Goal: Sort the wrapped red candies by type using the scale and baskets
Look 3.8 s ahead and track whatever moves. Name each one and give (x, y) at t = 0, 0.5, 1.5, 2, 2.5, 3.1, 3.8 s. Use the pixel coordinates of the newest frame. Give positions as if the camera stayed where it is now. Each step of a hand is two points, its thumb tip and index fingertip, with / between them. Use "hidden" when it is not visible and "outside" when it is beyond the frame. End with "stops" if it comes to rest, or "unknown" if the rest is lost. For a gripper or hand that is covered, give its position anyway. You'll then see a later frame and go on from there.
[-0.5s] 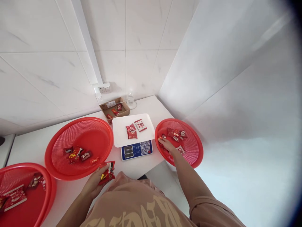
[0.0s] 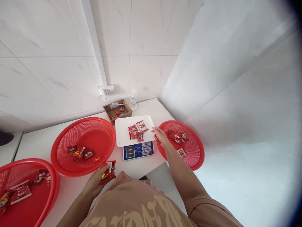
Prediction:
red and yellow packet: (108, 172) (106, 173) (114, 172) (126, 170) (129, 170) (159, 147) (174, 146)
bright red candy packet: hidden (159, 139) (144, 134) stops
left hand: (110, 165)/(111, 166) (108, 166)/(109, 167) (119, 173)/(116, 159) (131, 175)/(131, 161) (133, 173)/(134, 160) (98, 159)/(97, 151) (62, 168)/(43, 166)
right hand: (153, 128)/(152, 130) (157, 134)/(158, 132) (141, 149)/(140, 147) (128, 167)/(129, 169) (131, 164)/(133, 166) (165, 142)/(163, 143) (159, 152)/(161, 145)

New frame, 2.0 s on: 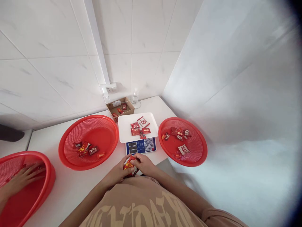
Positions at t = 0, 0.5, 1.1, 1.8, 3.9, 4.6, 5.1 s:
red and yellow packet: (129, 164) (132, 163) (161, 143) (176, 142) stops
red plastic basket: (89, 142) (89, 142) (89, 142) (89, 142) hidden (21, 198) (21, 198)
red plastic basket: (17, 189) (17, 189) (17, 189) (17, 189) (17, 189) (72, 148) (81, 149)
left hand: (134, 168)/(133, 155) (136, 166)/(137, 155) (102, 154)/(101, 147) (69, 162)/(52, 160) unknown
right hand: (131, 161)/(132, 163) (134, 158)/(135, 160) (166, 138)/(165, 139) (161, 148)/(163, 141) stops

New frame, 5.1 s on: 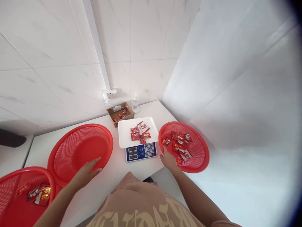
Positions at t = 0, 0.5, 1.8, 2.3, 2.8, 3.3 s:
red packet with white print: (134, 131) (134, 131) (134, 131) (134, 131) (133, 131) (103, 146)
red candy packet: (135, 137) (135, 137) hidden (133, 137) (100, 155) (100, 155)
small dark red candy: (143, 140) (143, 140) (123, 136) (80, 146) stops
bright red candy packet: (146, 136) (146, 134) (80, 157) stops
red plastic basket: (81, 155) (86, 159) (83, 158) (84, 157) stops
left hand: (99, 167)/(99, 158) (102, 184)/(110, 172) (103, 180)/(111, 168) stops
right hand: (162, 154)/(164, 146) (148, 139)/(144, 132) (132, 135)/(133, 126) (136, 141)/(134, 133) (138, 134)/(132, 129) (133, 131)/(133, 123)

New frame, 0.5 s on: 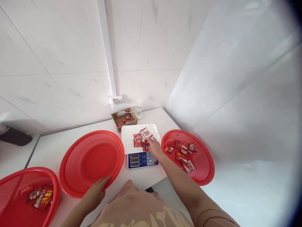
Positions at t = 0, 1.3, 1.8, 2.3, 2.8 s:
red packet with white print: (138, 136) (138, 136) (138, 136) (136, 137) (108, 151)
red candy packet: (138, 143) hidden (136, 143) (105, 159) (105, 159)
small dark red candy: (146, 147) (127, 142) (86, 149) stops
bright red candy packet: (149, 141) (84, 161) stops
right hand: (151, 146)/(147, 138) (136, 142)/(137, 132) (138, 148)/(137, 139) (141, 140)/(135, 135) (136, 137)/(136, 129)

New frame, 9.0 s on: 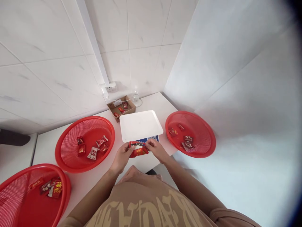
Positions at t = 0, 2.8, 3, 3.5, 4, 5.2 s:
red and yellow packet: (138, 149) (150, 125) stops
white packet with red lettering: (188, 146) hidden hidden (132, 162) (126, 163) (129, 162)
dark red candy packet: hidden hidden hidden hidden (125, 154) (140, 129)
dark red candy packet: hidden hidden hidden hidden (126, 161) (132, 157)
left hand: (135, 145)/(136, 145) (126, 146)/(125, 148) (135, 147)/(133, 146) (132, 152)/(135, 152) (125, 153)/(127, 153) (132, 166)/(131, 162)

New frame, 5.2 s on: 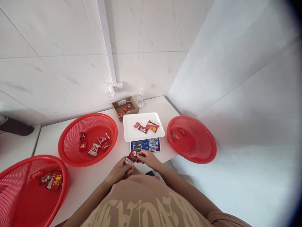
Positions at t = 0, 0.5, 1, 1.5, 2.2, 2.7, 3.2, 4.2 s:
white packet with red lettering: (129, 162) (127, 161) (131, 164) (134, 161) (134, 162) (135, 160) (135, 156) (144, 122)
dark red candy packet: (134, 156) (136, 132) stops
left hand: (133, 164)/(132, 160) (131, 162)/(129, 160) (135, 166)/(130, 162) (133, 159)/(130, 161) (134, 162)/(131, 164) (134, 163)/(132, 164) (133, 163)/(130, 158) (134, 165)/(132, 171)
right hand: (137, 156)/(138, 158) (134, 153)/(133, 151) (135, 163)/(137, 166) (133, 165)/(133, 167) (135, 160)/(135, 163) (136, 161)/(137, 163) (138, 157)/(138, 158) (134, 169)/(129, 168)

